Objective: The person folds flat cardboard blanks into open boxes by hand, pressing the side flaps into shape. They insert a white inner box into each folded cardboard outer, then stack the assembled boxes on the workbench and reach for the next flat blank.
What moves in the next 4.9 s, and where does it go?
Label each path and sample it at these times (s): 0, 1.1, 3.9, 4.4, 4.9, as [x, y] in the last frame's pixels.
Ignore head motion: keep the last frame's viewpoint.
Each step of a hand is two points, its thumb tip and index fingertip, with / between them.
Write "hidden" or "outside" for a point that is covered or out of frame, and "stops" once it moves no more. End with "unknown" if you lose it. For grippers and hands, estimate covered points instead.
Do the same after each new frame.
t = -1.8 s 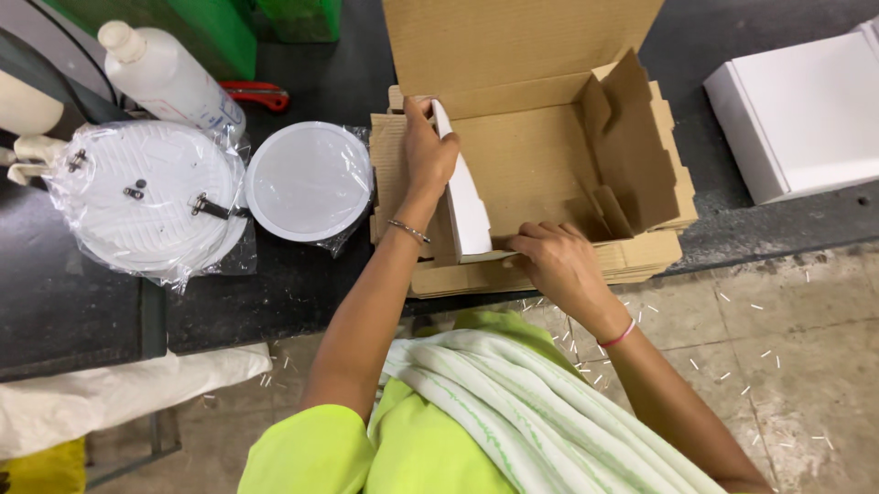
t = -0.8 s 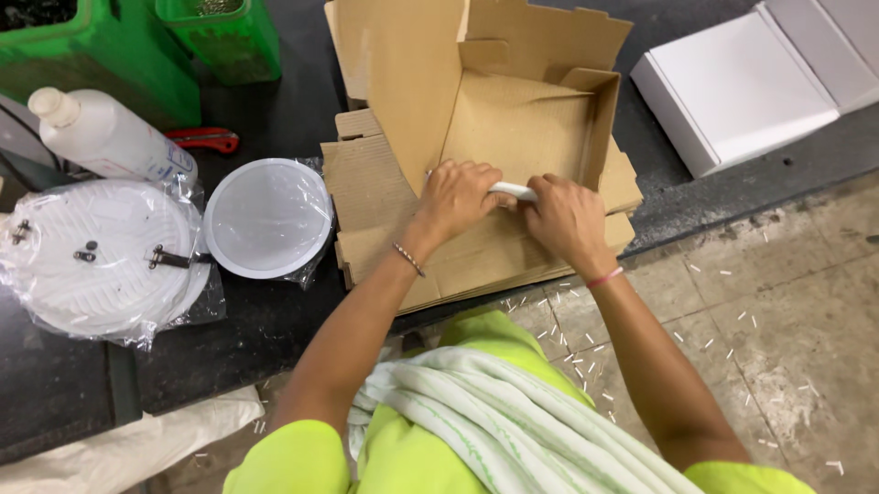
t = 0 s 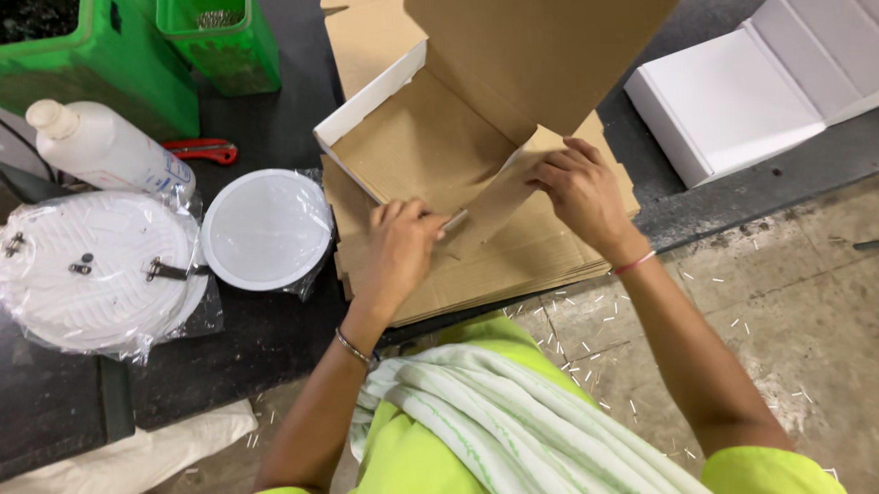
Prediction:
white and brown cardboard box: [446, 137] [467, 141] [402, 181] stops
small round white light in plastic wrap: [266, 229] [266, 229] [269, 219] [440, 201] [442, 201]
left hand: [441, 234]/[447, 220] [460, 232]/[446, 228] [268, 280]/[270, 256] [385, 217]/[419, 192] [392, 202]/[406, 168]
right hand: [537, 187]/[527, 175] [540, 208]/[515, 186] unknown

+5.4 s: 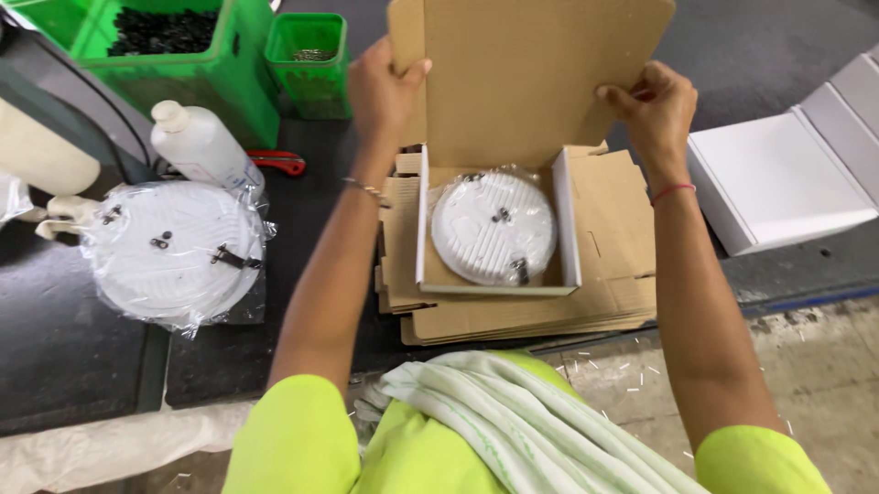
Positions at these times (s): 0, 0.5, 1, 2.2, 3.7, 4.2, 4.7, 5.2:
white and brown cardboard box: [501, 158] [504, 142] [503, 217] [520, 112] [515, 114] [516, 126] [510, 118] [508, 117]
left hand: [431, 68]/[407, 41] [439, 158]/[443, 105] [440, 289]/[445, 225] [435, 22]/[416, 28] [447, 62]/[413, 79] unknown
right hand: [604, 90]/[614, 79] [601, 169]/[611, 122] [574, 302]/[574, 222] [645, 35]/[647, 35] [624, 98]/[625, 97] [581, 124]/[614, 116] [595, 114]/[612, 120] [608, 155]/[607, 160]

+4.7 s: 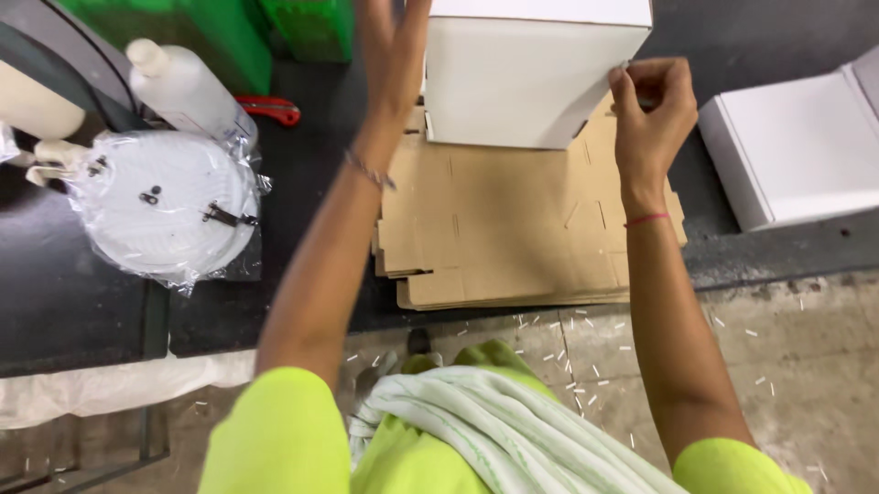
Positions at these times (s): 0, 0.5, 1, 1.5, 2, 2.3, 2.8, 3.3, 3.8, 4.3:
white and brown cardboard box: [519, 71] [517, 70] [523, 68] [519, 85] [538, 87] [607, 222] [820, 139] [827, 135] [787, 130] [787, 130]
right hand: [615, 69]/[633, 77] [625, 118]/[623, 123] [567, 205]/[570, 175] [534, 344]/[530, 340] [582, 311]/[559, 279] [716, 273]/[665, 260] outside [737, 195]/[792, 152] [810, 202]/[843, 200] [790, 209]/[810, 198]

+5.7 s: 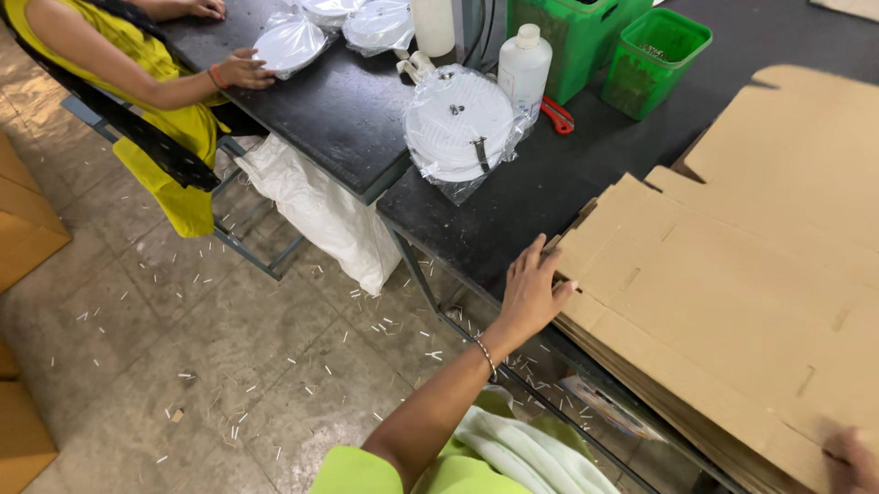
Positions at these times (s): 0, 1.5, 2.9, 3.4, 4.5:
white and brown cardboard box: [749, 268] [772, 320] [736, 290] [704, 295] [704, 295]
left hand: [572, 285]/[556, 246] [588, 270]/[554, 231] [673, 322]/[669, 283] [677, 220]/[670, 204] [687, 196]/[681, 207]
right hand: [845, 403]/[849, 394] [864, 480]/outside [757, 361]/[755, 351] [807, 312]/[821, 314] outside/[812, 309]

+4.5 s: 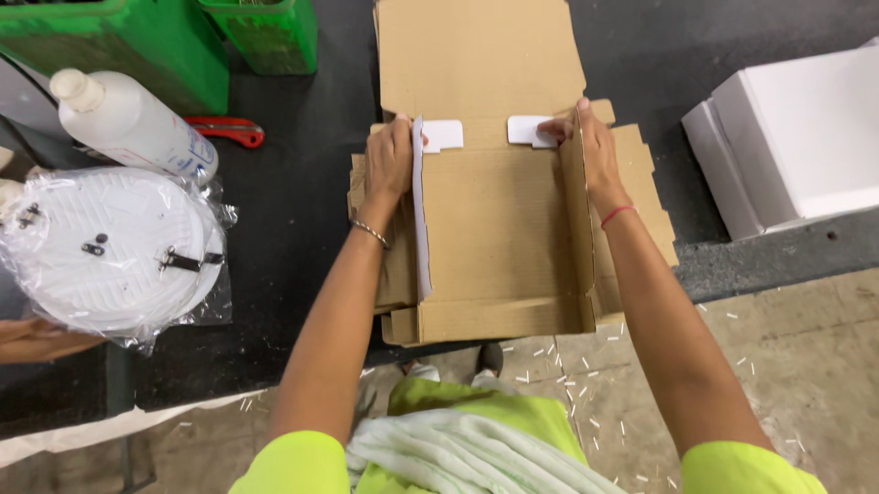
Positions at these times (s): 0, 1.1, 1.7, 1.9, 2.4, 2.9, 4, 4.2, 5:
white and brown cardboard box: [494, 199] [491, 220] [491, 220] [492, 216] [498, 199] [489, 194] [503, 194] [504, 187] [543, 167]
left hand: [413, 118]/[417, 127] [465, 359]/[463, 330] [458, 317]/[441, 283] [460, 314]/[444, 276] [366, 90]/[388, 90] [373, 112]/[417, 132] [431, 169]/[412, 138] [432, 170]/[412, 145] [529, 245]/[506, 224]
right hand: [585, 96]/[560, 136] [517, 354]/[526, 314] [494, 385]/[496, 336] [507, 333]/[497, 301] [518, 296]/[510, 287] [511, 297]/[509, 289] [485, 310]/[486, 286] [451, 284]/[464, 246] [539, 249]/[547, 236]

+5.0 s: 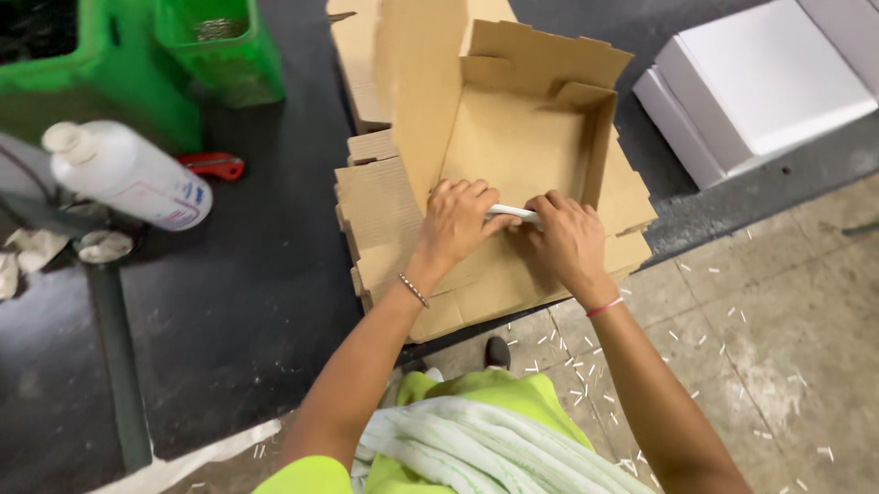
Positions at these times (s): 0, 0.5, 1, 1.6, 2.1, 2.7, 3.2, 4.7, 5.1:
white and brown cardboard box: [515, 148] [510, 142] [466, 168] [456, 157] [455, 149] [453, 148] [456, 151] hidden hidden
left hand: [515, 222]/[491, 207] [513, 225]/[489, 211] [444, 229]/[438, 186] [468, 243]/[445, 219] [475, 239]/[460, 238] [481, 225]/[463, 214] [485, 222]/[472, 222] outside [355, 265]/[321, 237]
right hand: [526, 225]/[530, 212] [524, 226]/[531, 221] [593, 199]/[570, 171] [564, 205]/[551, 188] [545, 196]/[525, 191] [520, 229]/[495, 192] [487, 224]/[500, 200] [420, 317]/[368, 306] [487, 241]/[485, 214]

